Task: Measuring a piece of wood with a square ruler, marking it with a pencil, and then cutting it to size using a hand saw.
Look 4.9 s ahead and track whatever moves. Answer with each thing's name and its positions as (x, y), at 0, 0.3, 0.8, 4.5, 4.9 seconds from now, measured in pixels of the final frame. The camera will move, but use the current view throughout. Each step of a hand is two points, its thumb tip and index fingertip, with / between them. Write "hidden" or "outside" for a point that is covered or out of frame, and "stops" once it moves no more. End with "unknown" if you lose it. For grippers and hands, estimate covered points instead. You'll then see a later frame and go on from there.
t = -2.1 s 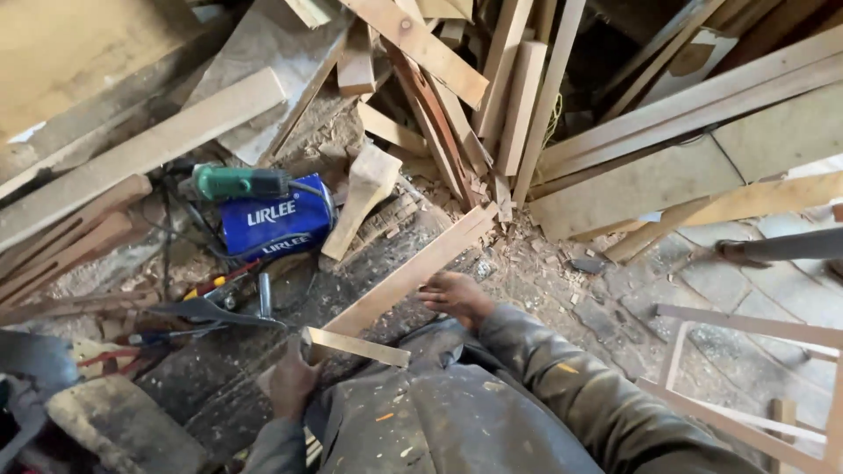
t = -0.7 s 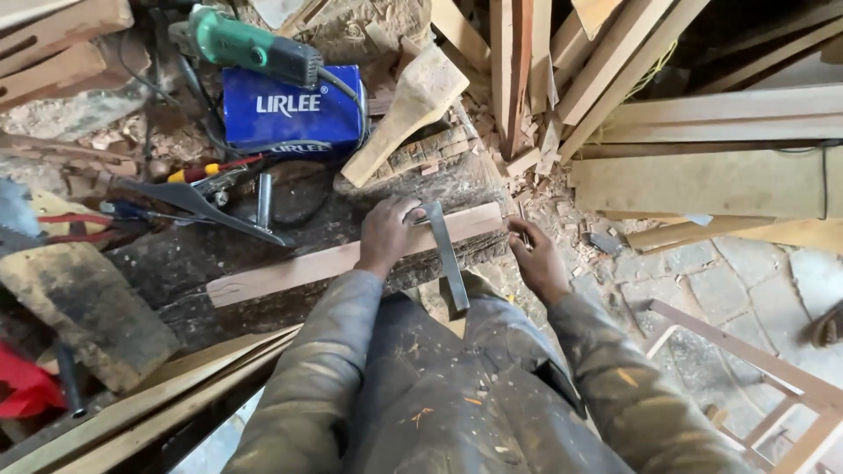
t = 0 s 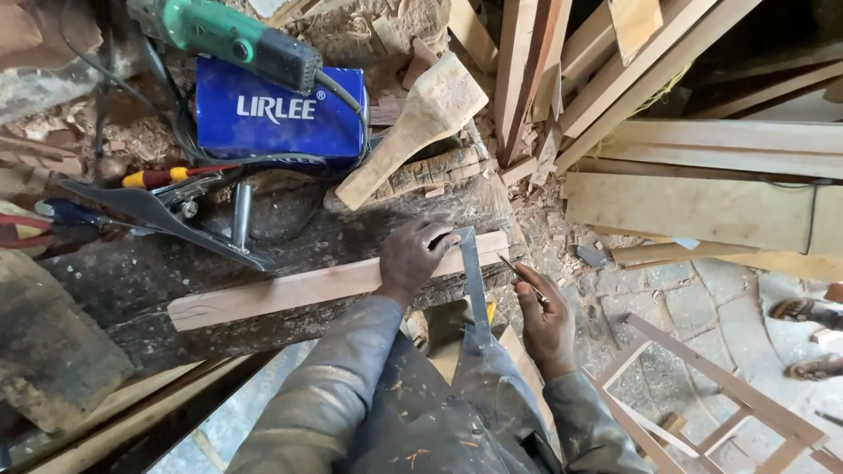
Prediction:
metal try square: (474, 280) (475, 281) (477, 282) hidden (138, 281)
thin pencil: (524, 279) (512, 268) (501, 272) hidden hidden
left hand: (457, 237)/(449, 230) (459, 235)/(449, 228) (461, 235)/(451, 229) (281, 375)/(260, 364) (292, 439)/(273, 431)
right hand: (521, 284)/(518, 265) (510, 277)/(504, 257) (501, 281)/(493, 263) outside unknown

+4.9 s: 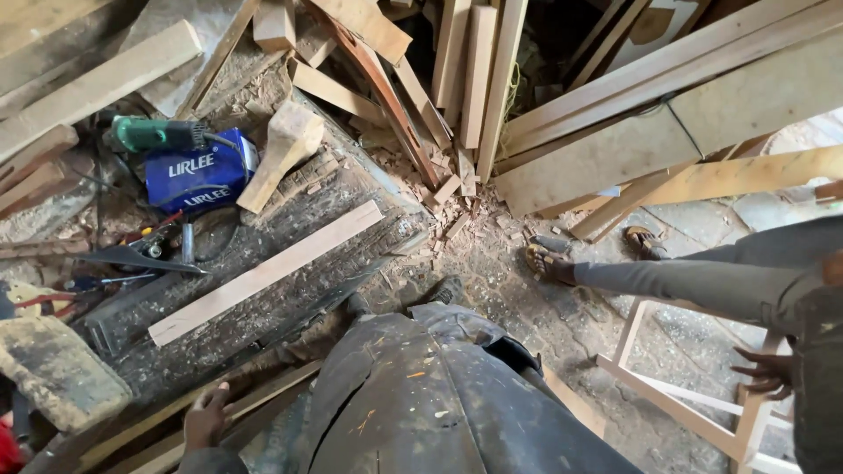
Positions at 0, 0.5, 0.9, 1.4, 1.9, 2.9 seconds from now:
pale wooden plank with pencil marks: (269, 273) (269, 273) (269, 273) (269, 273) (262, 279) (250, 272)
hand saw with orange wooden handle: hidden hidden (667, 185) (602, 184) (485, 253) (471, 404)
left hand: (225, 381)/(219, 390) (240, 372)/(233, 378) (248, 362)/(239, 368) (136, 310)/(176, 269) (298, 275)/(274, 248) (245, 197)/(257, 168)

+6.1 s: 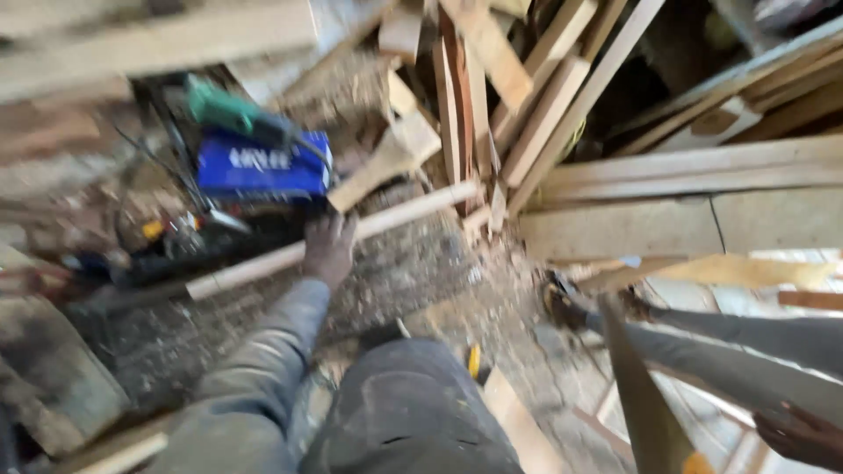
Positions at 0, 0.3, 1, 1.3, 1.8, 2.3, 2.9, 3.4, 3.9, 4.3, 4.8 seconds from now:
pale wooden plank with pencil marks: (336, 237) (344, 228) (369, 253) (364, 244) (343, 226) (360, 233) (360, 233) (349, 235) stops
hand saw with orange wooden handle: hidden hidden (552, 316) (530, 284) (493, 242) (515, 264) (532, 270) (499, 254) (501, 265) (499, 268) (496, 262)
wooden mallet: (391, 158) (391, 158) (391, 158) (391, 158) (391, 158) (387, 149) (228, 191) (229, 210) stops
left hand: (352, 242)/(357, 215) (418, 204)/(441, 183) (432, 216)/(442, 200) (444, 226)/(442, 188) (435, 224)/(441, 182) (386, 160)/(378, 133) (258, 206)/(217, 190) (439, 216)/(446, 181) stops

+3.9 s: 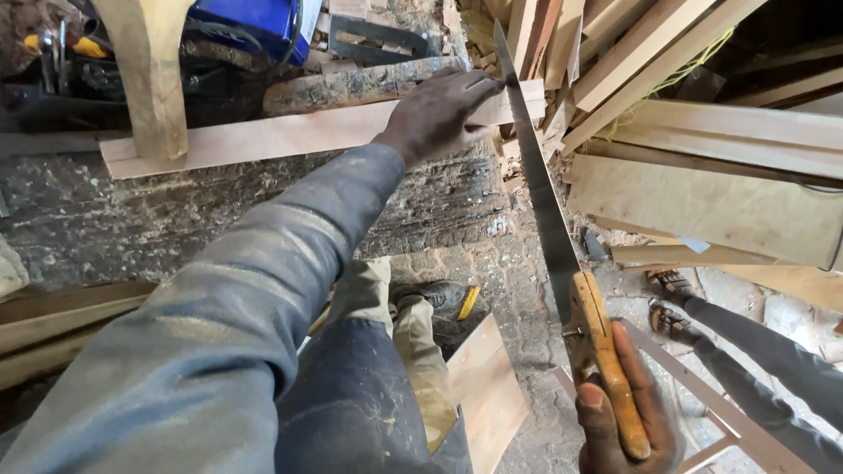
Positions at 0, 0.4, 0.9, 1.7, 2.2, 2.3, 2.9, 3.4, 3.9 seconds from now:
pale wooden plank with pencil marks: (327, 129) (329, 133) (334, 132) (319, 129) (322, 119) (322, 127) (305, 119) (301, 99) (293, 95)
hand saw with orange wooden handle: (560, 250) (555, 253) (552, 242) (531, 159) (532, 74) (529, 78) (539, 162) (525, 29) outside
left hand: (483, 133)/(503, 80) (478, 131)/(501, 87) (485, 129)/(503, 87) (475, 125)/(502, 85) (460, 134)/(488, 70) (450, 130)/(446, 48) (429, 131)/(415, 37) (407, 101)/(419, 34) (414, 94)/(423, 31)
right hand: (588, 386)/(625, 334) (592, 399)/(615, 346) (584, 373)/(606, 328) (578, 280)/(597, 239) (583, 164)/(590, 116) (578, 159)/(587, 106) (574, 262)/(602, 206) (568, 63)/(591, 38) outside

